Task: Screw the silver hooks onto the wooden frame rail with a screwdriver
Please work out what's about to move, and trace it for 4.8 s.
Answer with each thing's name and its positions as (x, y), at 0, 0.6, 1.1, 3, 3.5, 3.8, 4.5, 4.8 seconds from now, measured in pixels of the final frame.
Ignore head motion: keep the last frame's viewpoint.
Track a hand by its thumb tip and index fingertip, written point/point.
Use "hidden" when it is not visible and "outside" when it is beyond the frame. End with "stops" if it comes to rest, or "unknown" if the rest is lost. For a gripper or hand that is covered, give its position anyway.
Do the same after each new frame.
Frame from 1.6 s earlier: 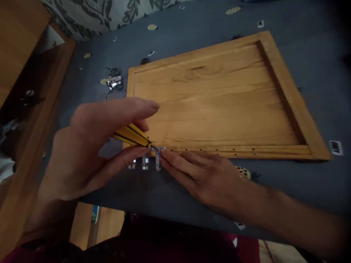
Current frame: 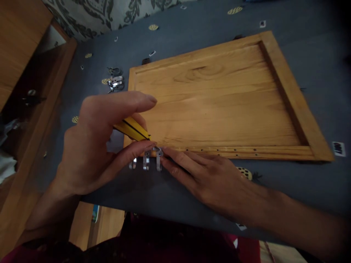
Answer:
yellow and black screwdriver: (134, 130) (137, 131) (132, 128) (131, 140) (133, 132) (122, 125) (130, 130) (135, 137)
left hand: (146, 142)/(153, 98) (152, 143)/(159, 103) (153, 143)/(155, 87) (156, 156)/(154, 114) (149, 144)/(145, 102) unknown

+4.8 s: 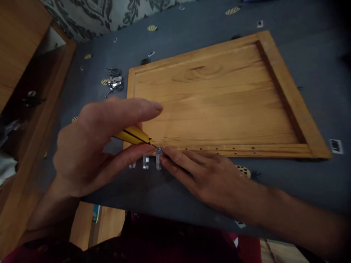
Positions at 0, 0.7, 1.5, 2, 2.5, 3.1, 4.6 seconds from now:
yellow and black screwdriver: (134, 136) (135, 131) (131, 132) (132, 134) (133, 134) (133, 133) (129, 129)
left hand: (149, 146)/(153, 113) (147, 141)/(155, 108) (151, 143)/(160, 97) unknown

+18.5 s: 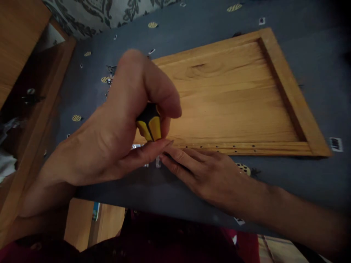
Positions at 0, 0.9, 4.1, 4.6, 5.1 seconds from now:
yellow and black screwdriver: (151, 127) (150, 126) hidden (131, 127) hidden
left hand: (169, 125)/(169, 108) (165, 136)/(171, 116) unknown

